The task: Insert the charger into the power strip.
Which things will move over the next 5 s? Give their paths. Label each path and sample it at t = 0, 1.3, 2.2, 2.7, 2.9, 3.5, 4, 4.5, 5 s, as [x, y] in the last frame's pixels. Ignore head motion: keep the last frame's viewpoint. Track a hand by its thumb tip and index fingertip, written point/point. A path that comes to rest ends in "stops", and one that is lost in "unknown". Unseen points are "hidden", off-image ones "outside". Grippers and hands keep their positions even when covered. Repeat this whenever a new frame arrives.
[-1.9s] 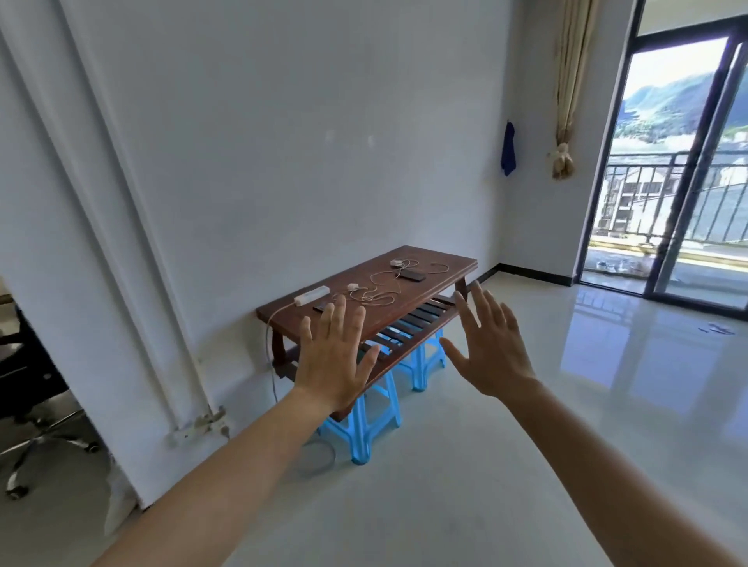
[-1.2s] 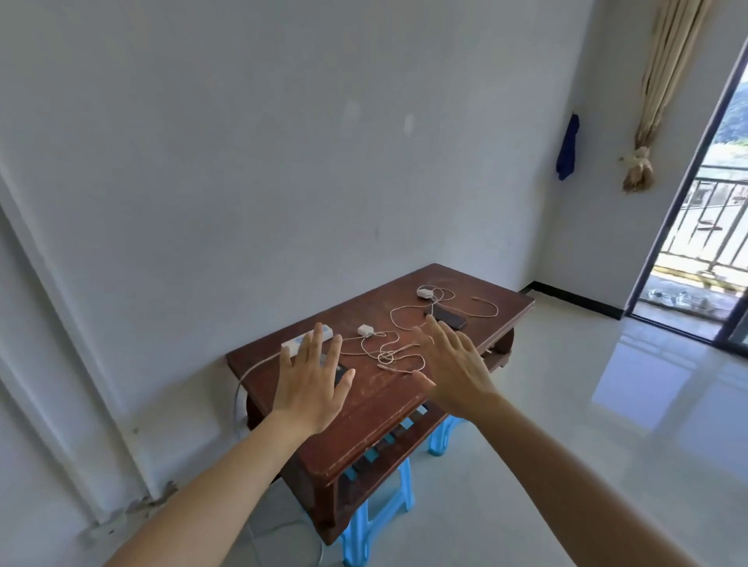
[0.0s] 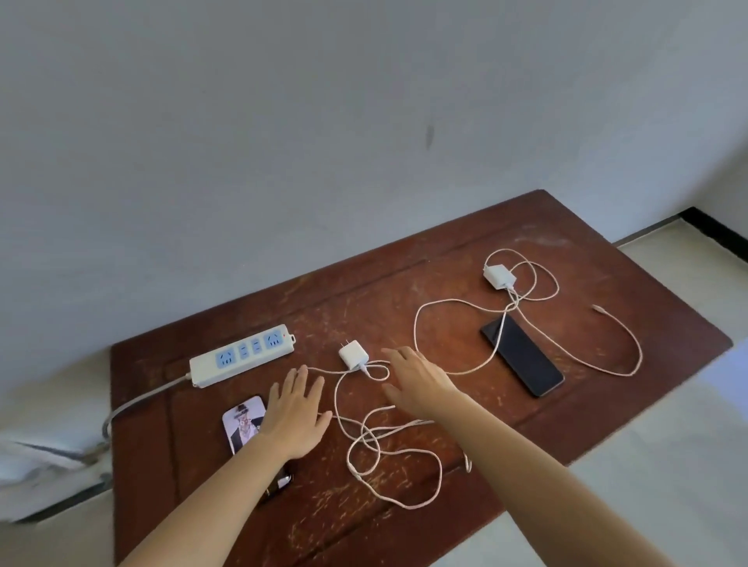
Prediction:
small white charger: [353, 354] [329, 269] [232, 342] [225, 345] [228, 339] [221, 349] [217, 353] [225, 341] [229, 342]
left hand: [330, 406]/[319, 372] [256, 387]/[227, 360] [216, 403]/[203, 367] [209, 404]/[201, 367] [208, 404]/[200, 367] [204, 409]/[202, 369] [199, 406]/[203, 367] [211, 385]/[210, 357] [208, 388]/[211, 361]
right hand: [386, 382]/[384, 347] [328, 278]/[340, 253] [233, 345]/[232, 335] [229, 344]/[217, 334] [233, 337]/[221, 327] [224, 342]/[208, 341] [227, 340]/[207, 347] [238, 333]/[218, 336] [251, 343]/[217, 332]

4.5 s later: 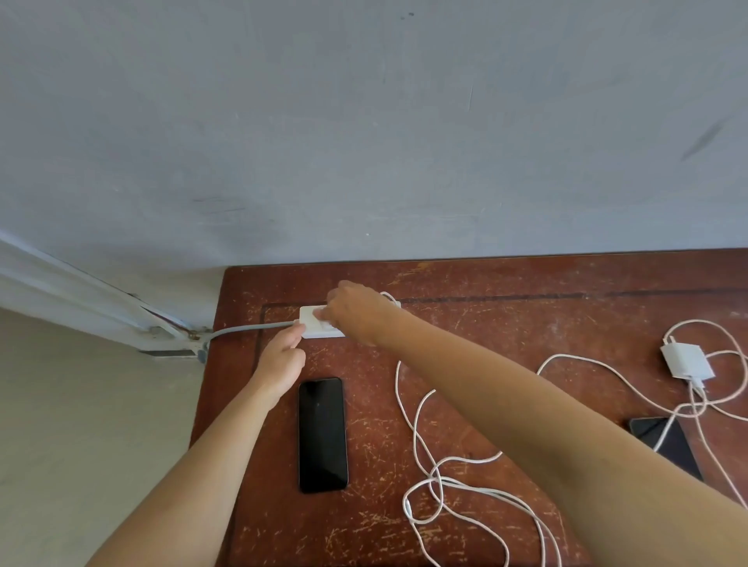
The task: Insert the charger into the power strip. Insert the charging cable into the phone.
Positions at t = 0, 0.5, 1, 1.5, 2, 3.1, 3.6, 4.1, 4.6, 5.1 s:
white charging cable: [435, 474] [435, 474] [435, 474] [435, 474] [445, 488] [445, 456] [439, 452] [457, 458] [465, 493] [476, 495]
black phone with portrait wallpaper: [323, 434] [323, 434] [323, 434] [323, 434] [323, 434] [323, 434] [323, 434] [335, 441] [378, 441] [400, 460]
left hand: [299, 353]/[305, 322] [295, 354]/[305, 324] [298, 356]/[307, 329] [402, 465]/[383, 433] [438, 539]/[402, 502] [381, 476]/[380, 473] [374, 428]/[308, 415] [364, 440]/[304, 391] [396, 434]/[323, 409] [313, 428]/[375, 420]
right hand: [339, 315]/[319, 308] [348, 327]/[319, 303] [359, 334]/[322, 306] [482, 451]/[473, 413] [545, 522]/[570, 476] [561, 517]/[562, 464] [440, 499]/[423, 486] [471, 510]/[453, 499] [442, 505]/[408, 491] [467, 512]/[433, 500]

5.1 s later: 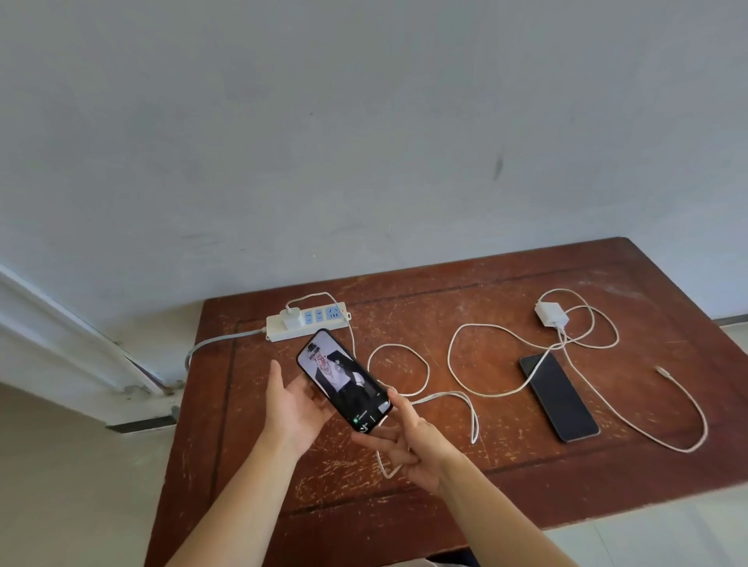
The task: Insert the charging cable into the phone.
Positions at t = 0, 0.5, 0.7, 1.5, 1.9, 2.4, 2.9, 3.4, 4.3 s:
black phone with portrait wallpaper: [342, 381] [317, 370] [305, 355] [307, 337] [311, 338] [316, 334] [320, 326] [329, 329] [327, 337]
left hand: [276, 359]/[324, 360] [264, 365]/[306, 350] [259, 350]/[300, 334] [271, 333]/[309, 319] [277, 332]/[313, 320] [280, 324]/[319, 309] [283, 316]/[327, 300] [292, 315]/[339, 301] [292, 325]/[330, 311]
right hand: [385, 393]/[367, 401] [421, 383]/[400, 384] [418, 374]/[396, 374] [363, 365]/[350, 380] [362, 362]/[349, 382] [360, 366]/[355, 398] [370, 368]/[362, 392] [374, 372]/[364, 390] [387, 365]/[373, 369]

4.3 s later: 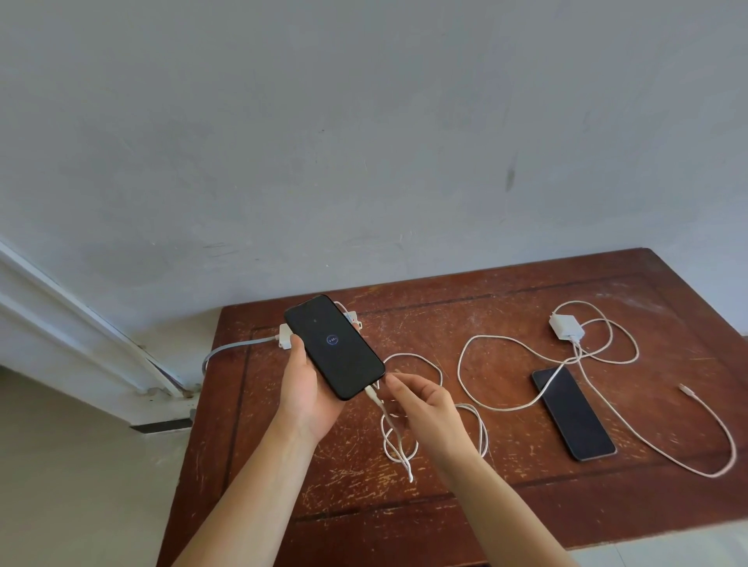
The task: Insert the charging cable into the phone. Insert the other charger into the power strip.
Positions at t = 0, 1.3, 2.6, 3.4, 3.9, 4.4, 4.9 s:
black phone with portrait wallpaper: [334, 346] [335, 364] [303, 390] stops
left hand: [299, 334]/[337, 321] [317, 366]/[335, 354] [273, 379]/[283, 390] [384, 386]/[382, 358] [518, 405]/[504, 376] [511, 407]/[496, 389] [508, 404]/[497, 387]
right hand: [390, 376]/[376, 380] [372, 392]/[364, 394] [325, 428]/[321, 413] [468, 414]/[490, 393] [603, 432]/[618, 413] [575, 342]/[582, 318] [585, 343]/[579, 330]

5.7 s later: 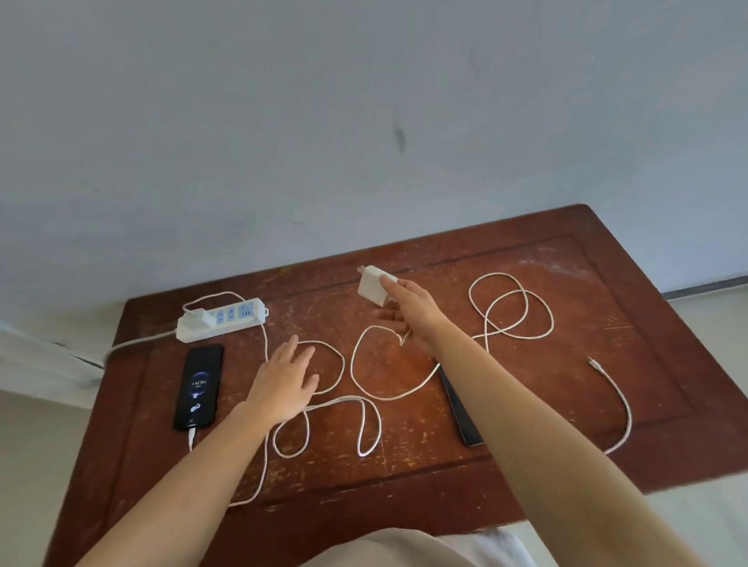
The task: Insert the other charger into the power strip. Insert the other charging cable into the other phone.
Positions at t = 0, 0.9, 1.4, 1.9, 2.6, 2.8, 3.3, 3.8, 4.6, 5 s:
large white charger: [378, 285] [284, 314] [279, 300] [259, 308] [245, 305] [241, 308] [235, 311] stops
left hand: [317, 372]/[311, 343] [234, 319]/[235, 284] [252, 350]/[262, 314] [241, 365]/[239, 334] [231, 356]/[227, 325] [220, 350]/[218, 323] [220, 354]/[218, 323] [221, 356]/[221, 326] [318, 383]/[325, 358] [443, 388]/[444, 365]
right hand: [382, 279]/[383, 286] [279, 318]/[294, 314] [275, 300]/[292, 288] [258, 304]/[268, 291] [239, 294]/[246, 286] [228, 301]/[241, 289] [218, 308]/[234, 293] [228, 321]/[229, 292] [400, 386]/[426, 355] [546, 405]/[574, 388]

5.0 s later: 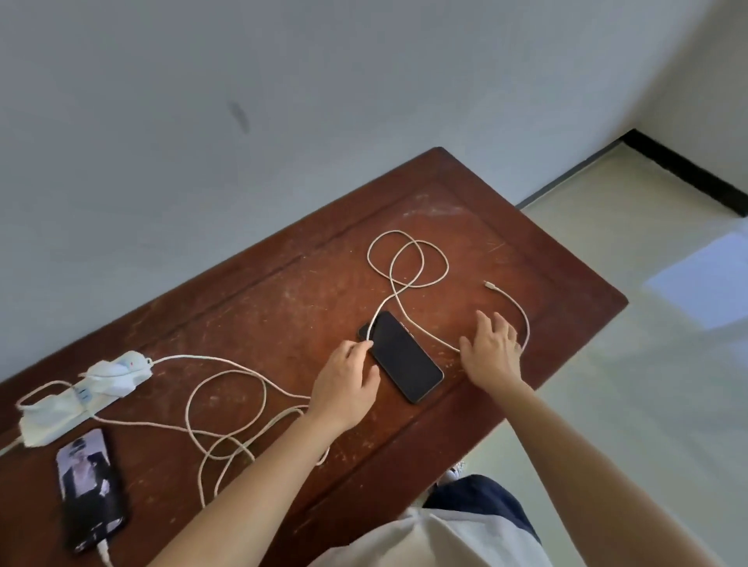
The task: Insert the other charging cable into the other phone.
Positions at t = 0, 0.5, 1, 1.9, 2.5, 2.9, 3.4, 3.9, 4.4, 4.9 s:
white charging cable: [396, 292] [390, 298] [404, 288] [393, 286] [397, 285] [397, 268] [408, 275] [413, 277] [414, 280] [421, 279]
black phone with dark screen: [402, 357] [402, 357] [402, 357] [398, 349] [403, 341] [363, 275] [370, 245] [365, 244] [364, 236] [374, 233]
left hand: [377, 362]/[370, 339] [429, 333]/[370, 314] [411, 348]/[362, 315] [338, 345]/[336, 338] [383, 318]/[391, 322] [326, 257]/[350, 253] [315, 235]/[368, 209] [334, 218]/[367, 201] [329, 199]/[371, 188] [323, 201]/[391, 185]
right hand: [466, 336]/[482, 312] [497, 305]/[497, 293] [560, 252]/[553, 249] [406, 383]/[432, 359] [418, 354]/[447, 355] [487, 271]/[468, 301] [449, 273]/[432, 273] [443, 270]/[431, 272] [443, 270]/[432, 281] [443, 273]/[436, 290]

